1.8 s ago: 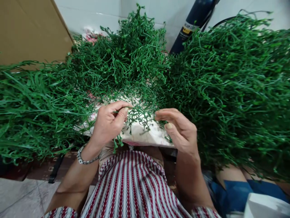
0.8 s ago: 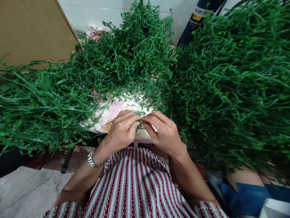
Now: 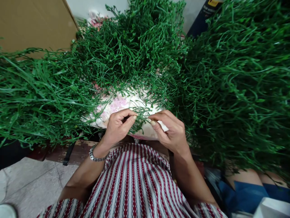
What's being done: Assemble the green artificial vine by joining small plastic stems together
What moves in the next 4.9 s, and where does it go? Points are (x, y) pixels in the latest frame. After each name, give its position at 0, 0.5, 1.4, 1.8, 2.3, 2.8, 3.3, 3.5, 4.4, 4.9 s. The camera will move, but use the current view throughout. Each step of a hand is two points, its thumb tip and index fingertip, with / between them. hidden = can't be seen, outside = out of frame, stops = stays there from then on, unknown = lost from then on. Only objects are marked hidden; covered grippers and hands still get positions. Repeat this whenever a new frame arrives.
small bunch of thin green stems: (140, 119) (141, 119) (138, 119) (140, 120) (134, 126) (140, 118) (139, 121) (139, 124) (135, 130) (137, 122)
left hand: (135, 117)/(137, 120) (136, 119)/(139, 122) (139, 121)/(141, 124) (138, 123)/(140, 128) (128, 135)/(129, 145) (139, 113)/(138, 114) (136, 119)/(140, 117) (137, 123)/(136, 124) (138, 122)/(136, 127) (140, 111)/(137, 114)
right hand: (153, 122)/(149, 119) (151, 125)/(149, 118) (153, 124)/(151, 120) (142, 126)/(143, 128) (165, 144)/(163, 149) (136, 123)/(138, 112) (135, 123)/(142, 123) (136, 126)/(142, 125) (146, 124)/(145, 130) (136, 122)/(139, 116)

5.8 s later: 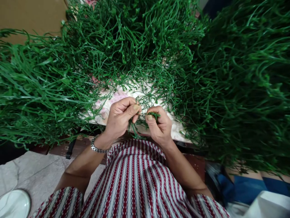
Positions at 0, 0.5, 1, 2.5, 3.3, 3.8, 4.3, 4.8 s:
small bunch of thin green stems: (137, 119) (136, 114) (137, 112) (147, 113) (152, 115) (152, 119) (154, 115) (152, 122)
left hand: (140, 103)/(137, 112) (135, 100)/(132, 109) (138, 97)/(140, 101) (151, 105)/(146, 108) (152, 107)/(151, 108) (152, 114)/(149, 114) (153, 109)/(151, 113) (142, 114)/(141, 122)

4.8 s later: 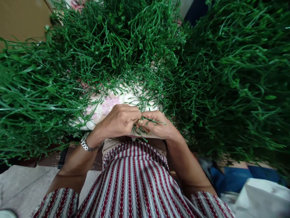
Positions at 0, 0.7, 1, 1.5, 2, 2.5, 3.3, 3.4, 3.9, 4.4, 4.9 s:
small bunch of thin green stems: (143, 124) (140, 120) (137, 119) (139, 121) (139, 120) (140, 119) (139, 125) (139, 126) (139, 126) (141, 129) (137, 130)
left hand: (133, 117)/(133, 124) (138, 108)/(139, 109) (142, 107)/(142, 107) (141, 106)/(142, 104) (140, 112)/(135, 109) (140, 117)/(136, 116) (143, 121)/(132, 126) (141, 120)/(135, 127) (139, 121)/(135, 126) (137, 124)/(134, 129) (138, 125)/(135, 130)
right hand: (138, 121)/(142, 127) (148, 109)/(146, 113) (139, 111)/(140, 117) (139, 113)/(140, 116) (138, 116)/(139, 115) (140, 117)/(142, 118) (138, 123)/(144, 128) (140, 124)/(144, 129) (142, 125)/(144, 131) (142, 129)/(143, 130) (142, 128)/(143, 133)

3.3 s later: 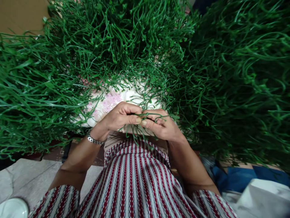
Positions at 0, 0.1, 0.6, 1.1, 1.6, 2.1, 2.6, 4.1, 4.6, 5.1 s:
small bunch of thin green stems: (141, 124) (141, 125) (142, 125) (143, 128) (139, 129) (137, 122) (140, 121) (133, 120) (133, 118) (134, 116)
left hand: (145, 119)/(134, 124) (144, 119)/(136, 125) (141, 120)/(137, 125) (139, 122)/(136, 128) (140, 124)/(136, 129) (136, 105)/(133, 111) (141, 102)/(143, 105) (120, 95)/(119, 104) (125, 98)/(122, 106) (124, 104)/(127, 112)
right hand: (140, 122)/(146, 127) (142, 123)/(146, 128) (144, 124)/(146, 129) (144, 128)/(145, 129) (145, 127)/(145, 132) (162, 107)/(160, 118) (144, 110)/(142, 108) (182, 103)/(180, 107) unknown

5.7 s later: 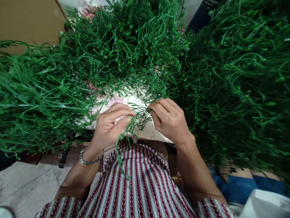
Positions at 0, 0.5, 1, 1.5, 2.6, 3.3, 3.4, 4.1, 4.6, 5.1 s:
small bunch of thin green stems: (134, 124) (140, 107) (140, 118) (136, 123) (132, 142) (132, 132) (134, 130) (137, 128) (136, 130) (137, 131)
left hand: (132, 120)/(137, 116) (134, 108)/(141, 107) (139, 118)/(143, 112) (134, 114)/(138, 116) (136, 139)/(134, 148) (137, 119)/(137, 118) (136, 119)/(136, 117) (139, 122)/(140, 126) (141, 124)/(140, 126) (142, 124)/(140, 125)
right hand: (154, 110)/(150, 110) (149, 112)/(146, 97) (147, 118)/(146, 114) (142, 122)/(141, 118) (140, 141)/(143, 144) (145, 126)/(142, 118) (140, 131)/(140, 120) (142, 124)/(141, 120) (140, 126)/(137, 115) (142, 126)/(142, 125)

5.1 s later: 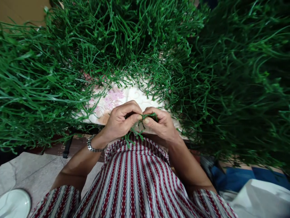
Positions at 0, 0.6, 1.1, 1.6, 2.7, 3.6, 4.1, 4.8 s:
small bunch of thin green stems: (138, 126) (132, 141) (132, 130) (138, 125) (135, 118) (141, 117) (139, 119) (139, 120)
left hand: (143, 118)/(141, 120) (141, 138)/(132, 142) (138, 114)/(136, 118) (142, 113)/(139, 114) (143, 97)/(140, 102) (143, 105)/(141, 99) (141, 113)/(138, 102) (135, 116)/(139, 115)
right hand: (143, 121)/(143, 119) (144, 139)/(151, 142) (153, 115)/(151, 120) (134, 122)/(139, 121) (180, 101)/(172, 104) (147, 113)/(145, 111) (144, 115)/(143, 113) (139, 119)/(141, 119)

